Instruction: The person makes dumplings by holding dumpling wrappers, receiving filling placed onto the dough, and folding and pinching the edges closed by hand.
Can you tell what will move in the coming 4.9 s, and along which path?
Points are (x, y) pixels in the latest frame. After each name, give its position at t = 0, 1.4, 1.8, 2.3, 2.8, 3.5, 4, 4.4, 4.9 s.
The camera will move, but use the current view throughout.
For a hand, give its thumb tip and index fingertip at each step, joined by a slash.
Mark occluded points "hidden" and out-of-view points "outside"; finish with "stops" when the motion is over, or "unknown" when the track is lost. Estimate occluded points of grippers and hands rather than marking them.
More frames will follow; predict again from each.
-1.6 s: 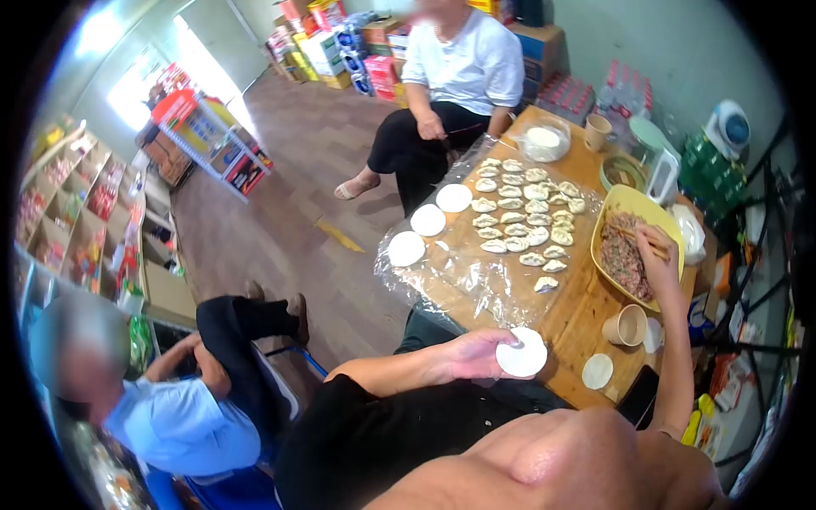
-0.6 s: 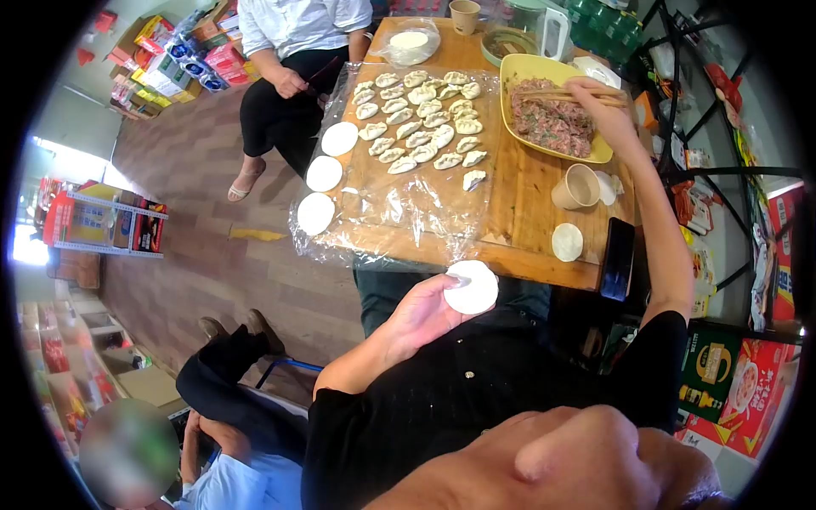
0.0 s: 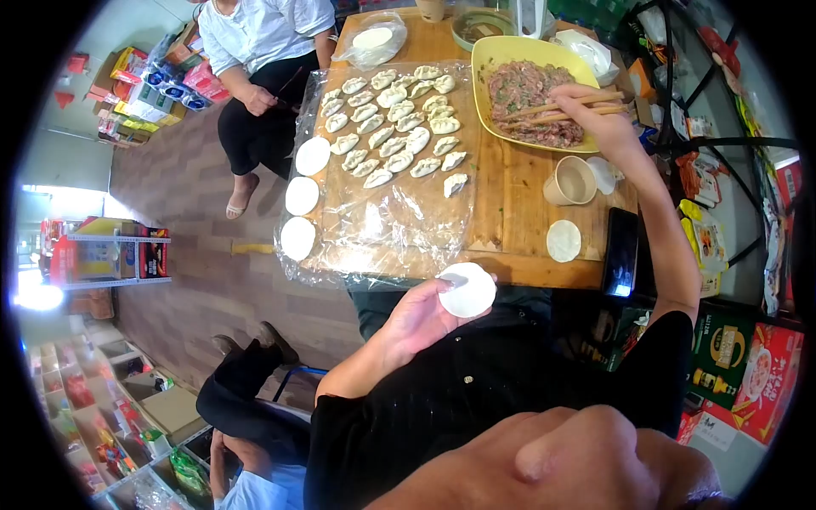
round white dumpling wrapper: (467, 289) (475, 291) (476, 254) (519, 204) (510, 242) (496, 248) (485, 245) (467, 240) (463, 244)
pair of wooden chopsticks: (565, 108) (566, 107) (591, 106) (606, 175) (611, 214) (597, 213) (589, 197) (593, 186) (581, 198)
dollop of minced meat filling: hidden hidden hidden (518, 191) (519, 242) (504, 251) (487, 251) (471, 239) (467, 243)
left hand: (452, 284)/(480, 269) (466, 286)/(483, 273) (465, 250)/(484, 237) (479, 162)/(534, 183) (466, 199)/(530, 217) (454, 212)/(513, 223) (448, 215)/(502, 217) (428, 211)/(481, 211) (426, 216)/(479, 213)
right hand: (565, 98)/(556, 95) (563, 97)/(554, 92) (608, 99)/(593, 89) (651, 157)/(632, 144) (650, 200)/(630, 177) (629, 196)/(607, 174) (634, 159)/(611, 151) (634, 156)/(612, 150) (613, 169)/(593, 163)

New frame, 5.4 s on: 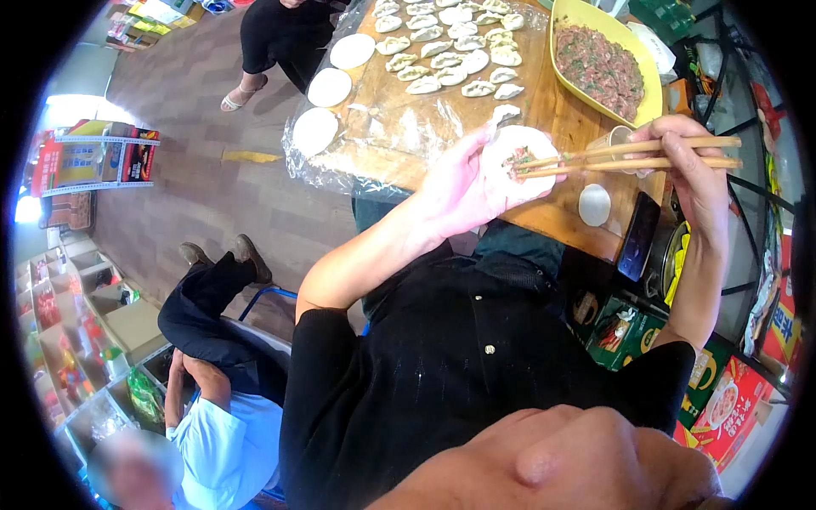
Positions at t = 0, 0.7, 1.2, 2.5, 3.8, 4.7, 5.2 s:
round white dumpling wrapper: (519, 163) (464, 237) (363, 275) (452, 256) (478, 250) (594, 282) (596, 258)
pair of wooden chopsticks: (627, 157) (648, 94) (658, 102) (658, 102) (658, 102) (658, 102) hidden
dollop of minced meat filling: (519, 163) (464, 237) (364, 277) (451, 258) (478, 252) (593, 283) (595, 258)
left hand: (486, 124)/(540, 134) (433, 202)/(490, 208) (331, 258)/(380, 244) (454, 275)/(461, 238) (441, 292)/(438, 275) (631, 184)/(638, 161) (600, 265)/(613, 231)
right hand: (672, 136)/(649, 127) (647, 81)/(642, 89) unknown

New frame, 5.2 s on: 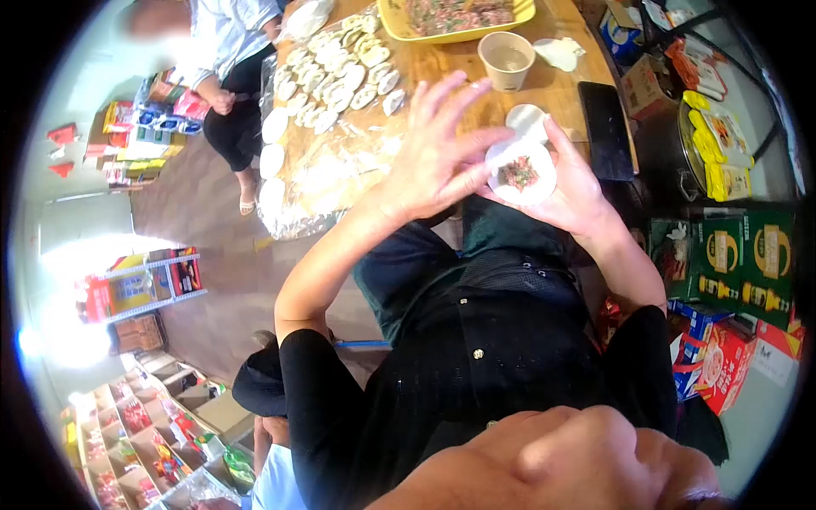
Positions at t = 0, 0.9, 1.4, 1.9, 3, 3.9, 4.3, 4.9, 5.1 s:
round white dumpling wrapper: (519, 172) (523, 174) (525, 175) (542, 198) (486, 179) (476, 176) (473, 177) (457, 182) (459, 188)
dollop of minced meat filling: (518, 173) hidden hidden (543, 201) (484, 181) (475, 179) hidden hidden hidden
left hand: (499, 175)/(506, 133) (511, 236)/(496, 172) (525, 235)/(516, 197) (541, 65)/(502, 27) (467, 200)/(471, 146) (450, 225)/(455, 196) (456, 218)/(467, 211) (448, 185)/(439, 179) (447, 188)/(440, 182)
right hand: (548, 117)/(492, 129) (507, 132)/(458, 145) (532, 135)/(487, 141) (564, 159)/(518, 159) (507, 123)/(455, 148) (496, 123)/(442, 151) (476, 136)/(438, 151) (459, 197)/(430, 175) (458, 211)/(428, 180)

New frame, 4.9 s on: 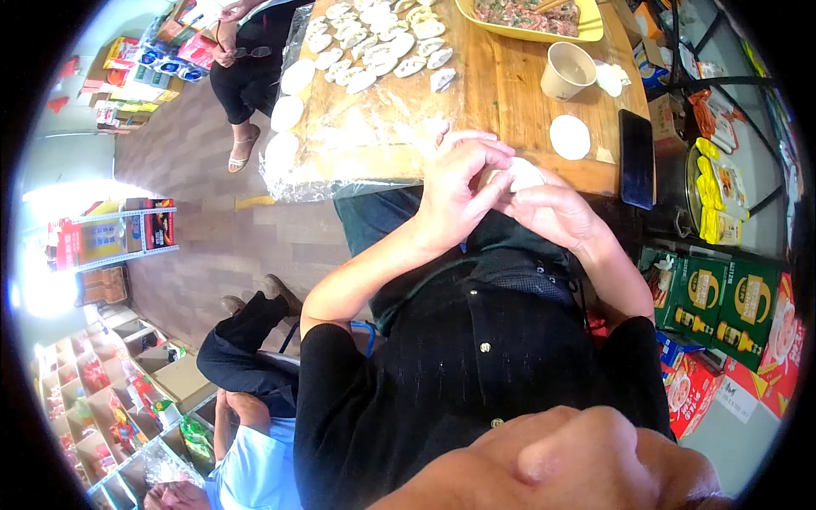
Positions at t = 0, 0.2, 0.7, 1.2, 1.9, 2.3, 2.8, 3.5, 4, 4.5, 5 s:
round white dumpling wrapper: (520, 176) (520, 182) (512, 192) (470, 170) (428, 194) (424, 202) (421, 211) (417, 197) (417, 176) (413, 193) (413, 203)
left hand: (509, 176)/(503, 168) (505, 179)/(501, 171) (498, 188)/(491, 180) (459, 196)/(445, 146) (413, 197)/(412, 190) (412, 219)/(388, 187) (409, 218)/(385, 184) (423, 203)/(420, 176) (391, 185)/(394, 156) (414, 192)/(413, 179) (426, 201)/(426, 195)
right hand: (523, 191)/(490, 161) (517, 205)/(486, 166) (503, 204)/(490, 173) (497, 174)/(475, 158) (442, 193)/(427, 181) (442, 195)/(434, 192) (431, 207)/(425, 201) (427, 195)/(426, 186) (445, 178)/(434, 145) (440, 190)/(431, 148) (439, 201)/(431, 165)

